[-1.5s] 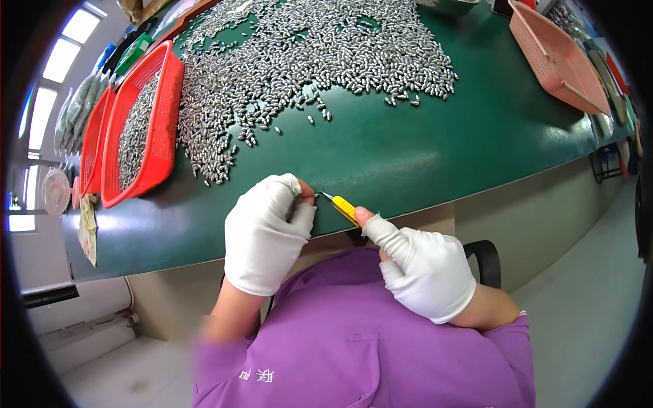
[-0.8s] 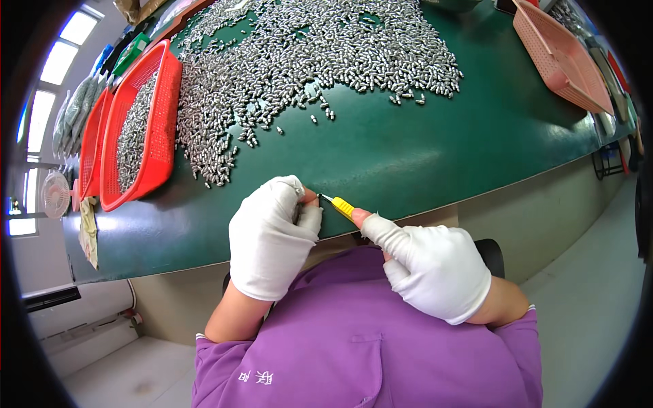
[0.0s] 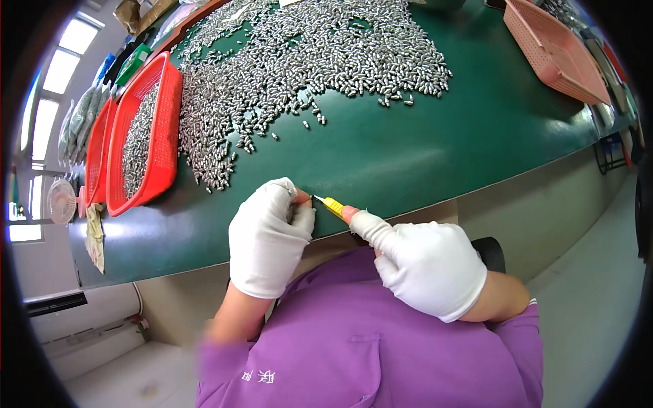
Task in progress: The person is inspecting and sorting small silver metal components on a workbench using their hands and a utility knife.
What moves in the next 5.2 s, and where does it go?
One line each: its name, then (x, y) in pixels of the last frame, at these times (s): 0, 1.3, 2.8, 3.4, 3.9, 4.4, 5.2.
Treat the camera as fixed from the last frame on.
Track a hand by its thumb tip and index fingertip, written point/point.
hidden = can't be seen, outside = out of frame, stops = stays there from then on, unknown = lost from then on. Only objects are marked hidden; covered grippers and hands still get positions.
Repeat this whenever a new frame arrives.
yellow utility knife: (339, 210) (475, 67) stops
handful of silver metal components: hidden (254, 114) (263, 127) (285, 133) (285, 134) (279, 138) (283, 139)
left hand: (301, 204)/(297, 203) (249, 122)/(260, 102) (215, 104)/(286, 89) (265, 130)/(298, 102) (276, 128)/(301, 105) (259, 136)/(297, 99) (277, 136)/(306, 103)
right hand: (387, 250)/(355, 206) (305, 87)/(290, 77) (302, 126)/(286, 110) (300, 132)/(297, 121) (299, 133)/(284, 112) (299, 132)/(284, 117) (297, 127)/(287, 111)

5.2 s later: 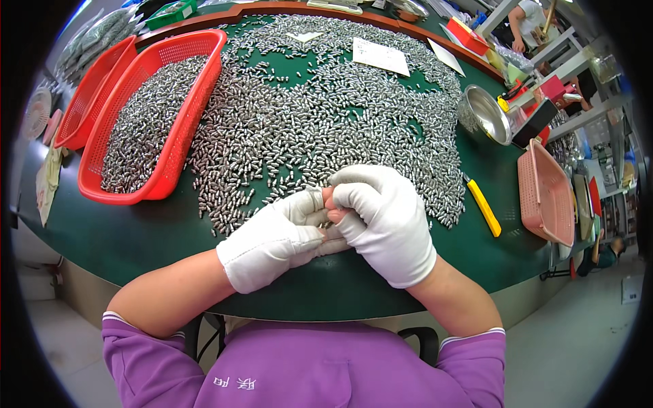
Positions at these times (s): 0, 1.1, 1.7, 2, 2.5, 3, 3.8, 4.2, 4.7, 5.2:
handful of silver metal components: (324, 226) (320, 223) (304, 193) (302, 189) (307, 196) (335, 222) hidden hidden hidden hidden
left hand: (332, 233)/(351, 193) (317, 220)/(344, 176) (300, 192)/(320, 158) (299, 185)/(319, 153) (302, 197)/(325, 160) (330, 218)/(340, 198) (330, 217)/(345, 197) (327, 220)/(344, 199) (322, 220)/(337, 184) (324, 225)/(338, 186)
right hand: (337, 216)/(338, 200) (335, 231)/(331, 215) (352, 246)/(358, 230) (364, 304)/(346, 289) (350, 241)/(355, 233) (347, 224)/(351, 214) (349, 215)/(350, 204) (347, 217)/(343, 199) (339, 221)/(343, 206) (325, 233)/(334, 218)

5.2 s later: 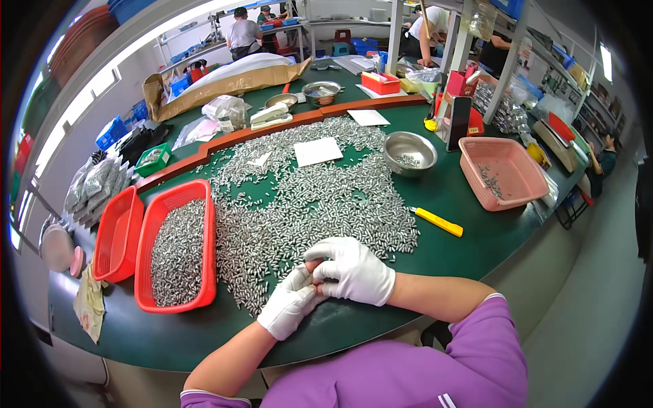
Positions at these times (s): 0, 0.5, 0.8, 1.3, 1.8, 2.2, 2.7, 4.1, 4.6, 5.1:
left hand: (317, 285)/(321, 259) (309, 287)/(323, 254) (311, 290)/(320, 259) (312, 289)/(318, 261) (320, 288)/(317, 257) (327, 292)/(324, 263) (313, 285)/(320, 258) (291, 271)/(302, 260) (302, 275)/(309, 276) (317, 282)/(322, 286)
right hand: (320, 290)/(321, 279) (320, 284)/(320, 274) (322, 291)/(324, 276) (323, 287)/(318, 274) (323, 286)/(318, 274) (323, 292)/(319, 280) (329, 279)/(324, 265) (343, 262)/(341, 258) (337, 273)/(336, 267) (325, 288)/(324, 280)

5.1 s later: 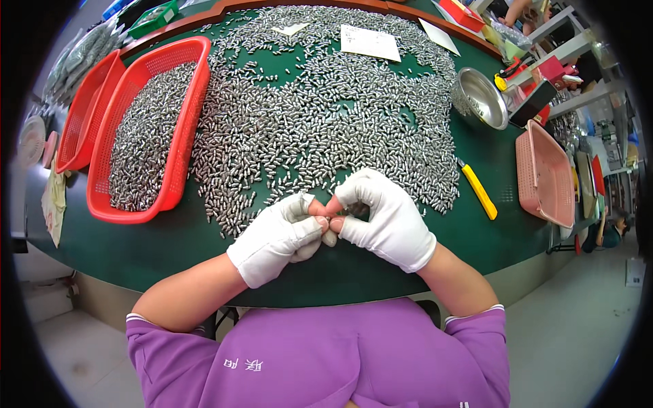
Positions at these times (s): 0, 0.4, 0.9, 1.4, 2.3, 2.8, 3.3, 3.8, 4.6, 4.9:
left hand: (324, 216)/(327, 220) (321, 211)/(322, 216) (321, 210)/(322, 215) (317, 213)/(323, 204) (325, 216)/(327, 217) (322, 214)/(321, 219) (322, 212)/(319, 221) (323, 211)/(323, 225) (314, 212)/(311, 218) (323, 228)/(318, 227)
right hand: (331, 226)/(334, 215) (337, 220)/(336, 210) (341, 213)/(340, 204) (353, 198)/(356, 192) (333, 223)/(334, 214) (336, 222)/(340, 216) (336, 221)/(341, 216) (332, 223)/(338, 217) (465, 111)/(465, 112) (498, 143)/(499, 145)

